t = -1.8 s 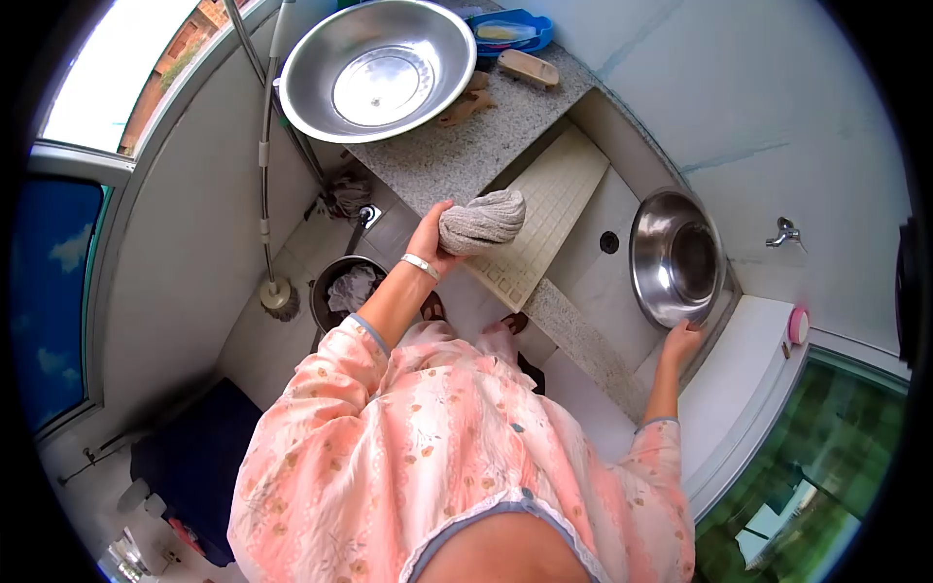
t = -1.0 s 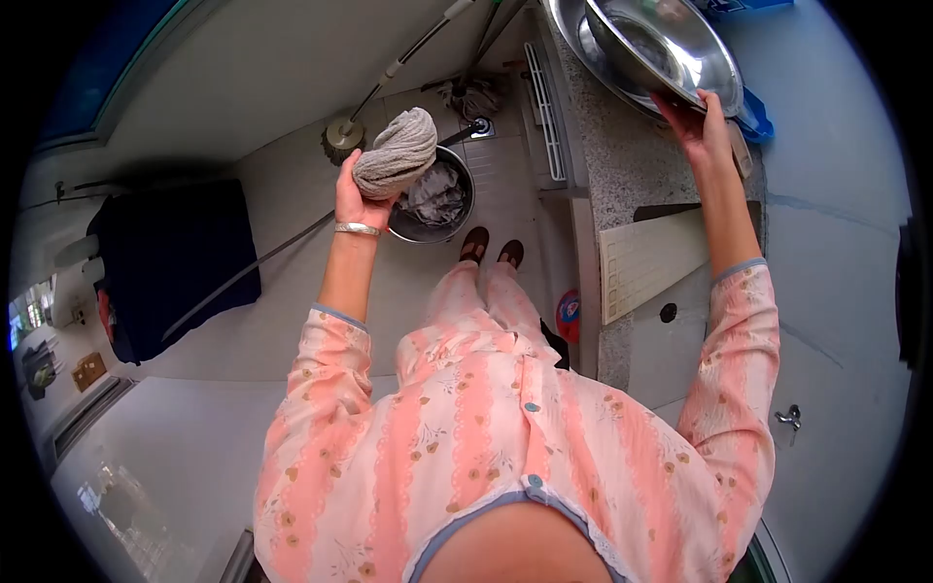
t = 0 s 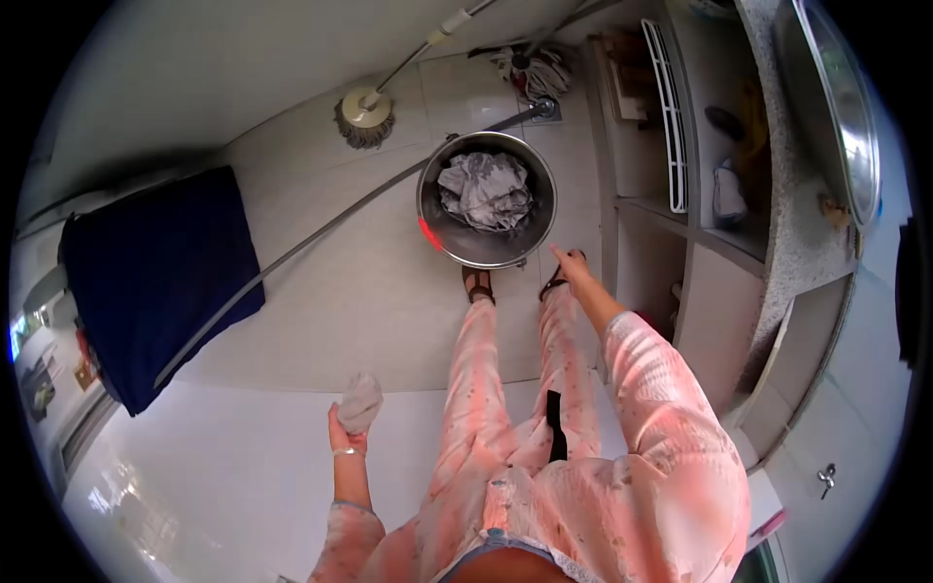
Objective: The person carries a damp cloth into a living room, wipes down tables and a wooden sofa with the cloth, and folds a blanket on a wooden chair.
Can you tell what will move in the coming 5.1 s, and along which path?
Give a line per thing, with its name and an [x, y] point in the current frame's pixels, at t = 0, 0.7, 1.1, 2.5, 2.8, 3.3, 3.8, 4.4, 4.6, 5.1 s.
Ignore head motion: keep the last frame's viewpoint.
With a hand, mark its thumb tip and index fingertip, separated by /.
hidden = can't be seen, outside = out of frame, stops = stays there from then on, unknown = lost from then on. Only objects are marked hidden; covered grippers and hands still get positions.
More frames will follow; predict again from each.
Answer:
grey stringy cloth bundle: [360, 402] [370, 385] [385, 346] [563, 372] [521, 365] [442, 332] [450, 318] [461, 328] [461, 331] [453, 318]
steel bucket with red grip: [487, 200] [472, 217] [692, 270] [758, 438] [749, 437] stops
crumpled grey garment: [484, 191] [483, 210] [626, 238] [761, 438] stops
left hand: [332, 402]/[346, 396] [342, 383]/[357, 377] [353, 339]/[376, 332] [545, 370]/[555, 353] [491, 366]/[505, 346] [410, 318]/[428, 313] [421, 298]/[433, 296] [436, 305]/[447, 305] [435, 308]/[446, 309] [422, 301]/[437, 298]
right hand: [554, 246]/[571, 247] [531, 268]/[534, 263] [701, 465]/[697, 461] [728, 491]/[727, 491] [736, 499]/[719, 485] [708, 493]/[702, 479] [712, 464]/[712, 465] stops

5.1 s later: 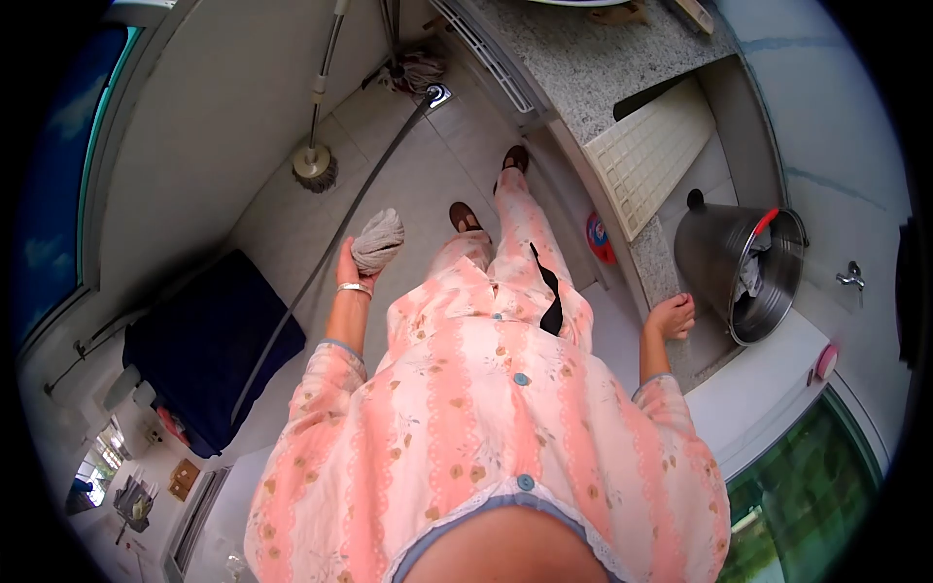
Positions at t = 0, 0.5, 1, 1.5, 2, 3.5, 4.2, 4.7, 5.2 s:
grey stringy cloth bundle: [378, 240] [387, 248] [376, 238] [384, 245] [372, 256] [369, 247] [681, 221] [732, 237] [778, 234]
left hand: [350, 235]/[367, 235] [359, 240]/[374, 242] [348, 231]/[365, 230] [356, 239]/[373, 238] [344, 252]/[362, 249] [340, 243]/[359, 240] [668, 181]/[669, 169] [721, 199]/[722, 208] [787, 225]/[773, 230]
right hand: [682, 296]/[687, 296] [682, 295]/[687, 295] [683, 294]/[686, 294] [682, 294]/[686, 293] [682, 294]/[684, 293] [681, 295]/[684, 294] [733, 252]/[708, 213] [753, 251]/[765, 234] [755, 271]/[760, 270]

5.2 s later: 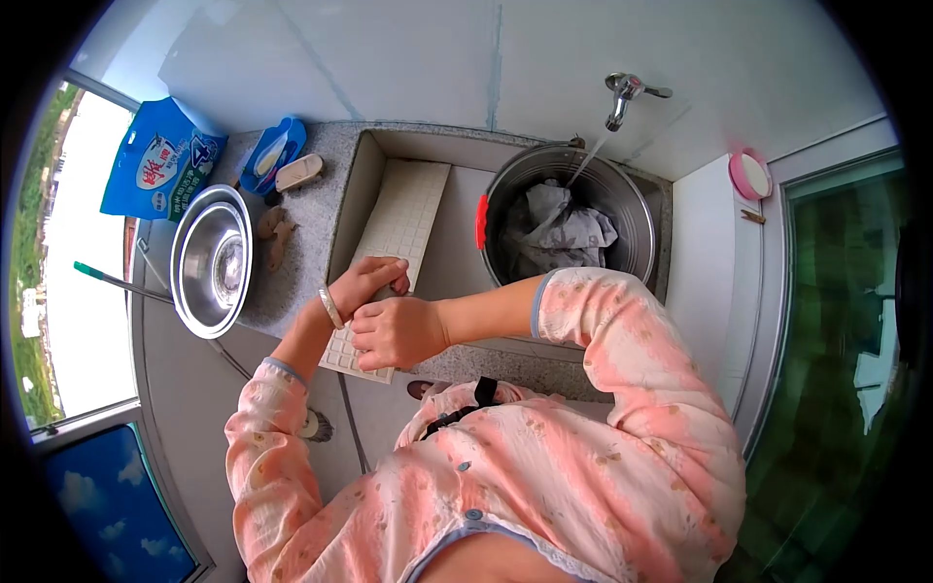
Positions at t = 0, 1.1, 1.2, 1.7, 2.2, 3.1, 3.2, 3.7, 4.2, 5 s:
grey stringy cloth bundle: [385, 296] [366, 335] stops
crumpled grey garment: [563, 230] [546, 251] [544, 250] [562, 227] [558, 240] [560, 232] [562, 214] [549, 272] stops
lilac bra: hidden hidden hidden hidden hidden hidden hidden [544, 221] [553, 212] [529, 264]
left hand: [404, 261]/[396, 288] [333, 337]/[348, 330] stops
right hand: [380, 359]/[380, 355] [526, 263]/[534, 221] [524, 269]/[534, 230] [566, 204]/[565, 192] [571, 277]/[564, 240] [566, 207]/[573, 183] [576, 197]/[586, 167] [559, 226]/[565, 201] [571, 219]/[569, 195] [558, 216]/[573, 203]

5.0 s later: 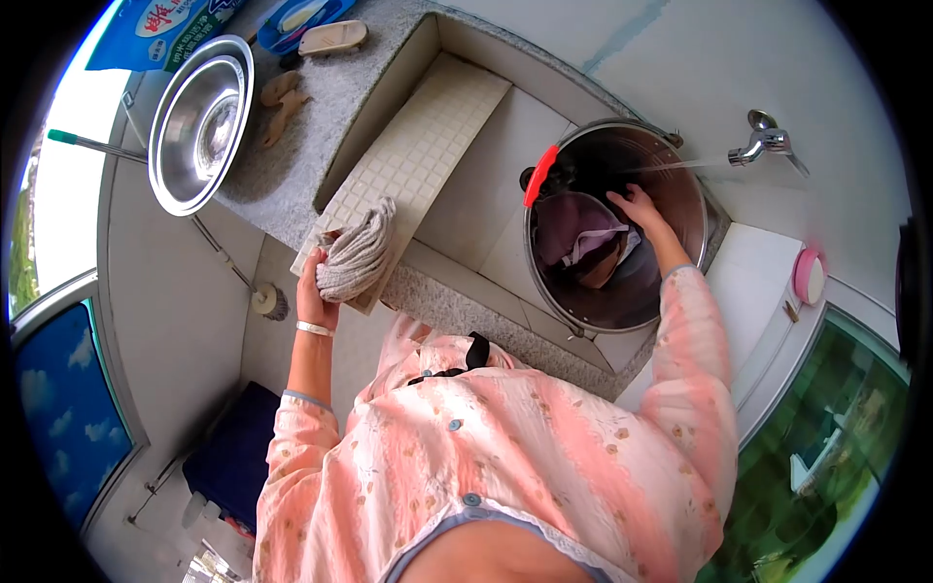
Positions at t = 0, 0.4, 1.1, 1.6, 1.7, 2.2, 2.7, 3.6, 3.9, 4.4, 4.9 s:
crumpled grey garment: [571, 176] [567, 181] [580, 205] [572, 196] [573, 201] [573, 201] [573, 201] [578, 199] [570, 210] [531, 301] [531, 301]
lilac bra: [577, 233] [577, 233] [577, 233] [577, 233] [577, 233] [577, 233] [577, 233] [577, 233] [581, 265] [598, 241] [579, 233]
right hand: [609, 193]/[628, 184] [567, 189]/[588, 177] [614, 220]/[635, 182] [575, 211]/[581, 193] [609, 188]/[606, 183] [657, 165]/[653, 162] [658, 164]/[656, 160] [572, 230]/[587, 204] [589, 236]/[591, 209] [641, 207]/[653, 177] [573, 224]/[580, 185]

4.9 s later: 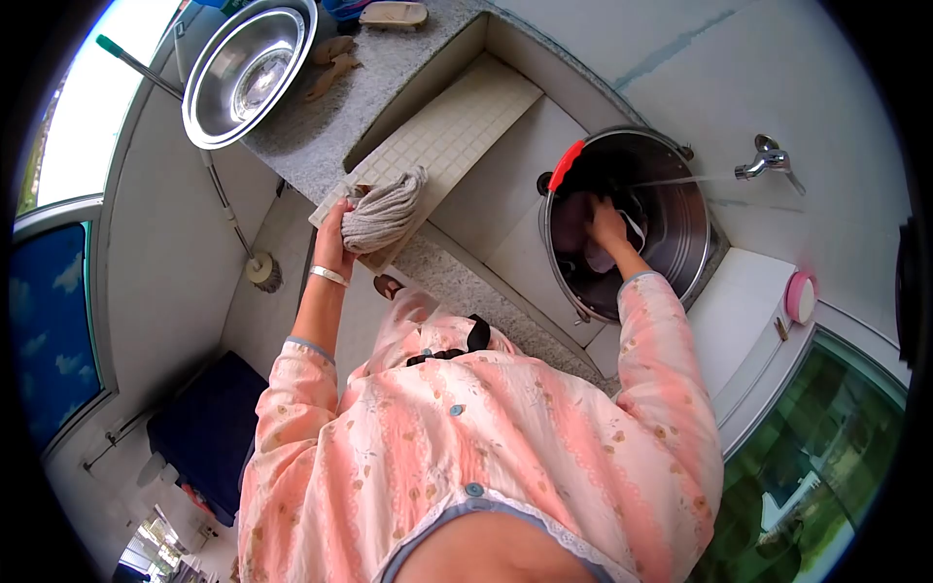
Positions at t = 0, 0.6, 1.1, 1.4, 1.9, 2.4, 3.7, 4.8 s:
lilac bra: [590, 233] [692, 257] [642, 234] [612, 231] stops
right hand: [584, 227]/[595, 192] [739, 239]/[739, 254] [686, 247]/[690, 243] [681, 202]/[668, 196] [661, 171]/[655, 166] [603, 202]/[609, 186] [652, 190]/[647, 182] [665, 207]/[665, 199]

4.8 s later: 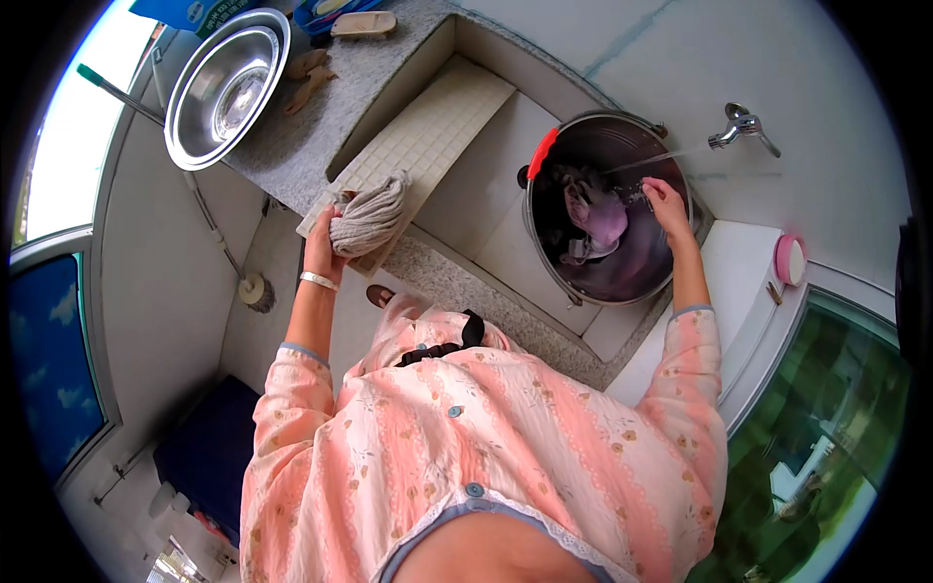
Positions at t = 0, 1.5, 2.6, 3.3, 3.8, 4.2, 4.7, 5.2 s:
grey stringy cloth bundle: [369, 217] [368, 217] [368, 219] [366, 219] [366, 216] [361, 217] [273, 328] [253, 474]
chrome tap lever: [768, 144] [768, 144] [768, 144] [767, 148] [757, 144] [750, 150] hidden hidden
left hand: [328, 205]/[340, 212] [330, 208]/[347, 207] [331, 208]/[346, 210] [332, 206]/[347, 212] [328, 207]/[344, 211] [322, 204]/[341, 200] [256, 333]/[269, 320] [255, 487]/[256, 470]
right hand: [644, 186]/[644, 178] [768, 164]/[781, 153] [759, 167]/[780, 153] [762, 166]/[780, 158] [754, 166]/[764, 159] [723, 170]/[743, 156] [243, 304]/[243, 309] [215, 466]/[228, 469]

